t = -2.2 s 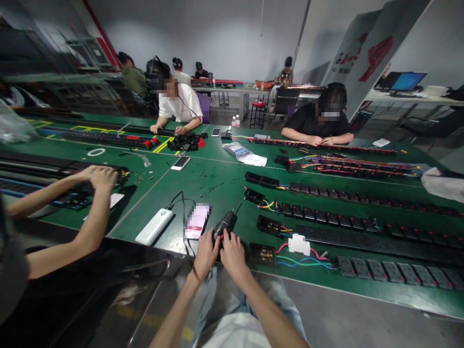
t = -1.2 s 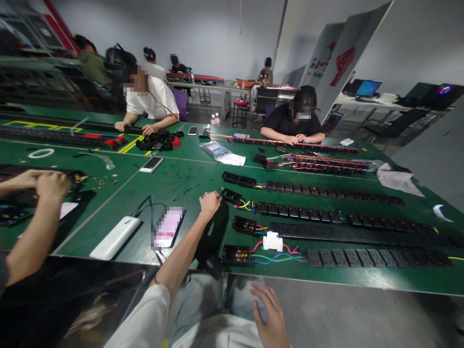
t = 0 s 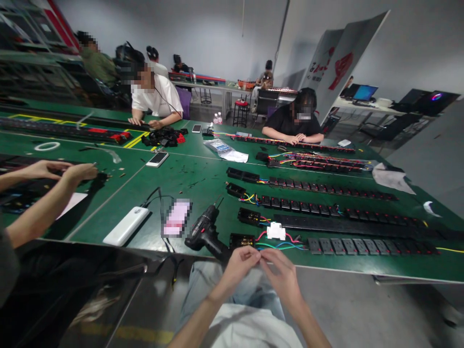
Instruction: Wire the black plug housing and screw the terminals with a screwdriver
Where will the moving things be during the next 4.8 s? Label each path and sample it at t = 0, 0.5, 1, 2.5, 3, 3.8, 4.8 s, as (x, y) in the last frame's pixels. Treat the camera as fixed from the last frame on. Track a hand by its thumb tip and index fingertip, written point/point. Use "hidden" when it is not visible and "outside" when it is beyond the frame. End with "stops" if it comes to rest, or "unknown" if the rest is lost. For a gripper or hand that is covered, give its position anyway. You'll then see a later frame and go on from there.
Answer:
left hand: (261, 254)/(263, 260) (248, 252)/(249, 231) (250, 251)/(250, 236) (248, 232)/(250, 231) (249, 232)/(251, 232) (248, 233)/(249, 232) (253, 232)/(257, 231)
right hand: (264, 261)/(259, 257) (260, 242)/(257, 241) (256, 238)/(251, 238) (258, 236)/(258, 238) (260, 235)/(259, 236) (279, 233)/(278, 218) (283, 238)/(284, 235)

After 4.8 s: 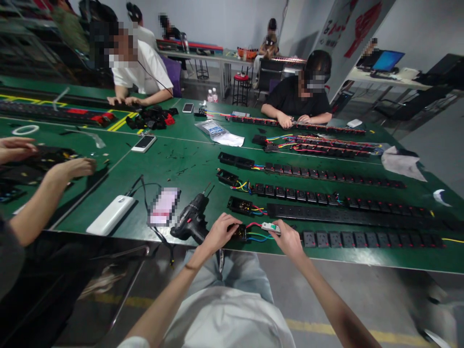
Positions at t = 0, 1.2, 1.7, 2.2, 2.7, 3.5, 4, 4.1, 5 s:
black cordless screwdriver: (190, 217) (190, 217) (190, 217) (190, 217) (190, 217) (190, 215) (194, 228) (187, 248) (285, 296)
white circuit breaker: (270, 227) (270, 225) (271, 218) stops
left hand: (238, 226)/(243, 224) (241, 229)/(245, 225) (243, 221)/(244, 219) (243, 220)/(245, 219) (243, 220)/(244, 219) (241, 221)/(244, 222) (240, 222)/(242, 223) (240, 222)/(242, 223) (239, 216)/(239, 214)
right hand: (272, 230)/(274, 227) (275, 231)/(277, 222) (276, 223)/(278, 217) (275, 224)/(281, 214) (253, 227)/(251, 224) (188, 243)/(192, 223) (194, 262)/(192, 238) (200, 280)/(194, 249) (272, 307)/(264, 307)

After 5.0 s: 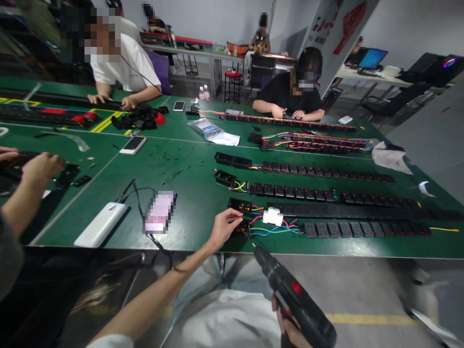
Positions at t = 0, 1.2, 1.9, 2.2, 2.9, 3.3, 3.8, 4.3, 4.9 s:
black cordless screwdriver: (294, 298) (301, 282) (311, 271) (307, 256) (285, 238) (267, 239) (264, 246) (258, 239) (268, 239)
left hand: (242, 219)/(242, 216) (244, 226)/(248, 222) (243, 226)/(251, 222) (243, 226)/(247, 221) (242, 235)/(242, 225) (240, 234)/(238, 226) (239, 236)/(235, 221) stops
right hand: (285, 313)/(275, 313) (290, 294)/(285, 310) (303, 278)/(289, 278) (304, 265)/(302, 288) (280, 247)/(279, 266) (259, 253)/(263, 268) (257, 252)/(254, 272) (249, 245)/(250, 249) (259, 250)/(258, 258)

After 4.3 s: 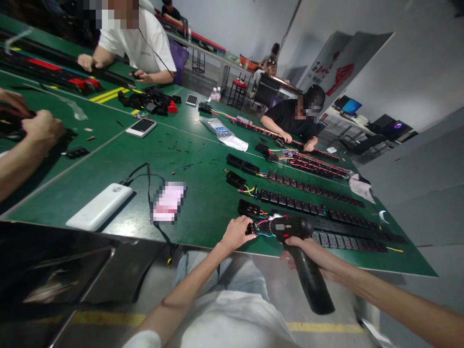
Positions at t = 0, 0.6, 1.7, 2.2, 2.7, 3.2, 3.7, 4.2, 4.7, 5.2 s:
black cordless screwdriver: (294, 236) (305, 236) (305, 237) (304, 239) (298, 231) (281, 205) (286, 207) (287, 208) (288, 209) (291, 209)
right hand: (285, 240)/(281, 245) (296, 245)/(293, 252) (296, 245)/(295, 252) (295, 247)/(295, 257) (290, 240)/(286, 237) (285, 221)/(287, 220) (290, 222)/(289, 222) (291, 224)/(289, 223) (292, 224)/(288, 223) (294, 226)/(292, 226)

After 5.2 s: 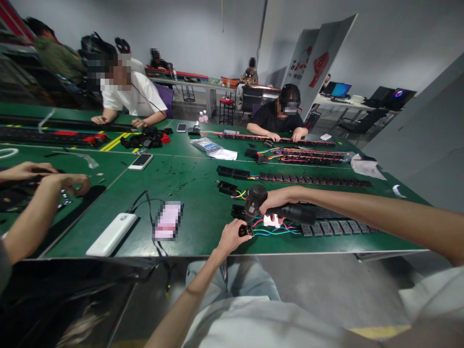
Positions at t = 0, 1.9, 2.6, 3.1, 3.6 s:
black cordless screwdriver: (260, 202) (209, 254) (200, 233) (202, 222) (204, 221)
left hand: (250, 237)/(247, 226) (202, 257)/(205, 249) (202, 236)/(198, 229) (201, 227)/(198, 222) (200, 229)/(196, 221)
right hand: (263, 216)/(264, 217) (217, 272)/(213, 253) (211, 249)/(210, 230) (208, 239)/(210, 222) (222, 253)/(218, 238)

